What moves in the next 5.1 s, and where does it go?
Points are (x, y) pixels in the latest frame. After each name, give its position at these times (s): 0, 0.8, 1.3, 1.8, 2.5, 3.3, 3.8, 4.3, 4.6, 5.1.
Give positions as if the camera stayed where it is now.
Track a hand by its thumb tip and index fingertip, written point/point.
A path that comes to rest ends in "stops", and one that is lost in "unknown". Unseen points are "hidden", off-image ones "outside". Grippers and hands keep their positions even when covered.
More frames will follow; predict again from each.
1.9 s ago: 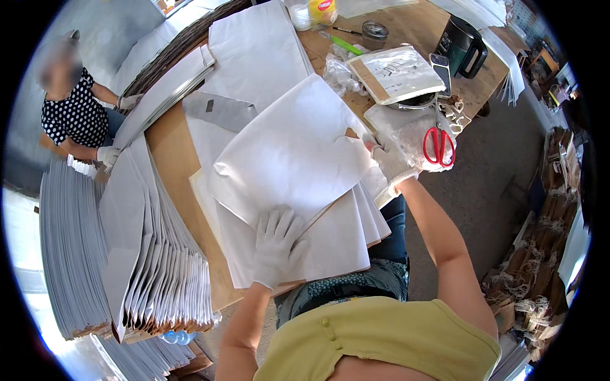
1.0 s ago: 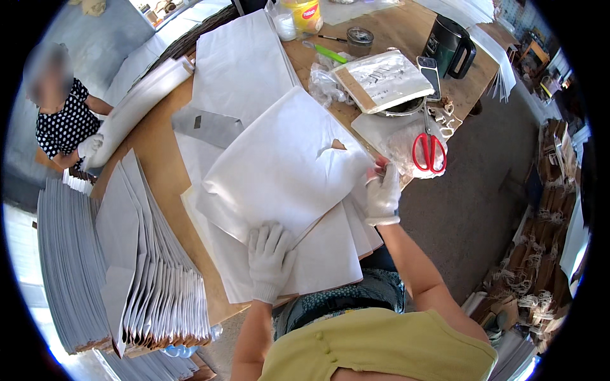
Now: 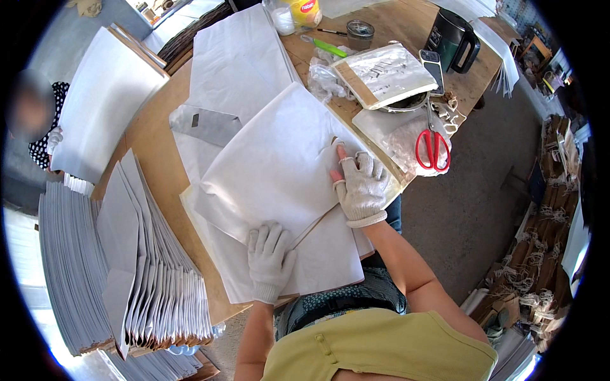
white paper sack with a small tear: (281, 167) (278, 166) (278, 166) (278, 167) (280, 170) (277, 149) (164, 78) (89, 58) (237, 136) (264, 184)
white paper sack with brown lining: hidden hidden hidden hidden hidden (303, 208) (262, 178) (247, 187) (270, 248) (270, 248)
left hand: (292, 252)/(288, 234) (292, 253)/(288, 234) (291, 252)/(287, 233) (292, 252)/(287, 234) (273, 251)/(251, 232) (220, 213)/(223, 197) (76, 146)/(82, 148) unknown
right hand: (335, 178)/(342, 150) (332, 176)/(341, 149) (334, 177)/(342, 149) (334, 176)/(343, 148) (370, 169)/(375, 156) (362, 166)/(373, 156) (338, 170)/(344, 180) (313, 165)/(315, 176) (350, 172)/(345, 183) (377, 188)/(375, 192)

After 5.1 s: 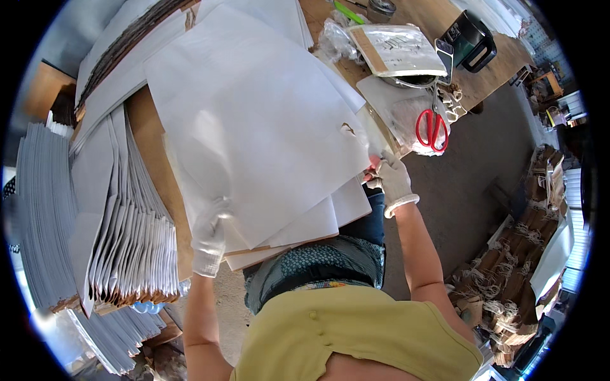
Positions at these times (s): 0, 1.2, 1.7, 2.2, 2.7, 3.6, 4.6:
white paper sack with a small tear: (257, 129) (257, 152) stops
left hand: (222, 219)/(231, 214) (318, 220)/(316, 193) (318, 217)/(318, 189) (320, 214)/(322, 186) (333, 199)/(332, 170) (317, 214)/(311, 187) (315, 196)/(324, 176)
right hand: (373, 155)/(369, 159) (327, 207)/(328, 181) (328, 209)/(330, 182) (343, 204)/(344, 185) (343, 203)/(342, 182) (330, 202)/(327, 175) (362, 194)/(361, 184)

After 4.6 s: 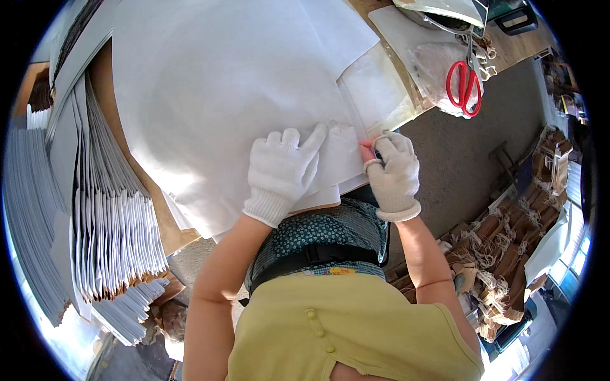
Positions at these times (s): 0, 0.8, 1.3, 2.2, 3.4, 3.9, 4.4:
white paper sack with a small tear: (232, 97) (232, 97) (232, 97) (232, 97) (233, 87) (250, 48) (403, 4)
left hand: (309, 154)/(321, 129) (307, 153)/(309, 127) (306, 153)/(308, 128) (295, 149)/(299, 125) (156, 187)/(145, 175) (181, 154)/(186, 149) (272, 100)/(263, 72)
right hand: (370, 153)/(369, 140) (335, 161)/(333, 130) (337, 166)/(337, 132) (335, 161)/(338, 127) (337, 119)/(336, 124) (368, 55)/(368, 50) (525, 50)/(516, 41)

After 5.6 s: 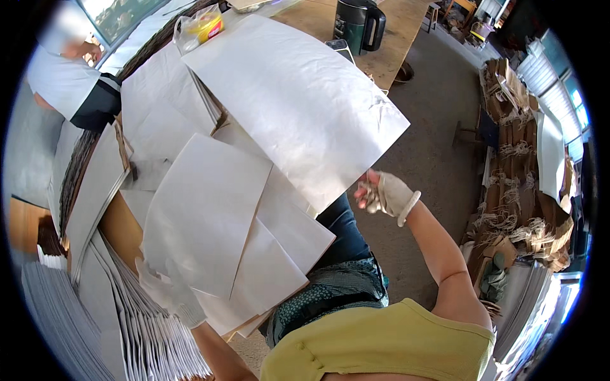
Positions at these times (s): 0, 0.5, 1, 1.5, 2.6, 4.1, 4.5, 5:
white paper sack with a small tear: (300, 100) (297, 63) (302, 91) (295, 99) stops
white paper sack with brown lining: (205, 210) (205, 210) (205, 210) (205, 210) (194, 210) (185, 229) (186, 226) (189, 219)
red-handled scissors: (352, 123) (352, 123) (361, 185) (366, 243) (276, 231) (274, 232) (278, 236) (295, 195)
left hand: (169, 257)/(147, 253) (242, 84)/(258, 82) (285, 125)/(285, 120) (269, 200)/(255, 187) (251, 219)/(228, 202) (248, 233)/(230, 219) (239, 229)/(228, 220) (230, 232)/(228, 225)
right hand: (363, 181)/(357, 189) (384, 71)/(366, 79) (353, 133)/(362, 118) (373, 250)/(370, 244) (267, 233)/(276, 247) (270, 214)/(281, 250) (270, 226)/(285, 250) (286, 195)/(301, 208)

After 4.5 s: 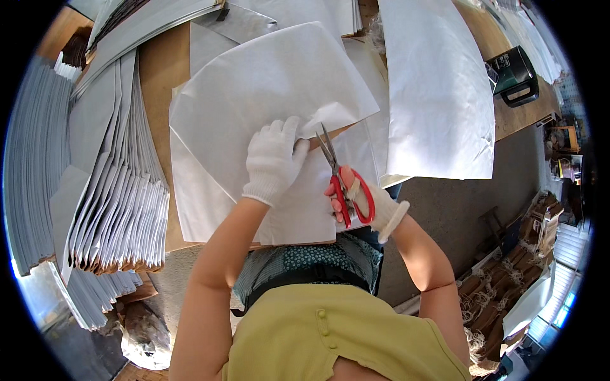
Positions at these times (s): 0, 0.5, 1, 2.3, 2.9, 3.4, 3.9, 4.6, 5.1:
white paper sack with brown lining: (269, 103) (275, 99) (266, 97) (233, 66) (251, 108) (246, 115) (258, 117) (249, 99) (243, 130)
red-handled scissors: (343, 181) (384, 157) (293, 221) (331, 200) (360, 111) (370, 70) stops
left hand: (302, 143)/(297, 127) (292, 139)/(293, 131) (294, 136)/(296, 128) (179, 64)/(172, 38) (182, 165)/(173, 154) (179, 177)/(178, 170) (187, 179)/(197, 174) (207, 193)/(200, 179) (212, 201)/(211, 190)
right hand: (345, 167)/(331, 197) (376, 150)/(374, 171) (290, 212)/(291, 235) (330, 203)/(342, 195) (353, 122)/(373, 110) (355, 186)/(369, 163) (362, 185)/(371, 173) (354, 102)/(362, 79) (379, 171)/(368, 153)

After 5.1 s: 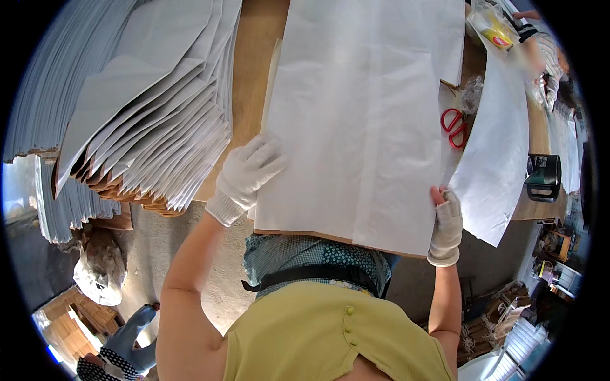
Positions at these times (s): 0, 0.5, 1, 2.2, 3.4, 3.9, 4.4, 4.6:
white paper sack with brown lining: (357, 119) (355, 97) (348, 98) (348, 109) (382, 92) (363, 98) (359, 119) (350, 124)
left hand: (274, 167)/(283, 156) (270, 144)/(261, 156) (270, 136)/(265, 134) (311, 147)/(310, 118) (345, 224)/(344, 216) (371, 180)/(367, 172) (380, 138)/(369, 140) (373, 141)/(354, 142)
right hand: (431, 206)/(432, 189) (440, 174)/(434, 169) (419, 149)/(418, 143) (384, 147)/(393, 122) (419, 160)/(416, 154) (421, 184)/(419, 176) (387, 198)/(398, 176) (382, 201)/(393, 178)

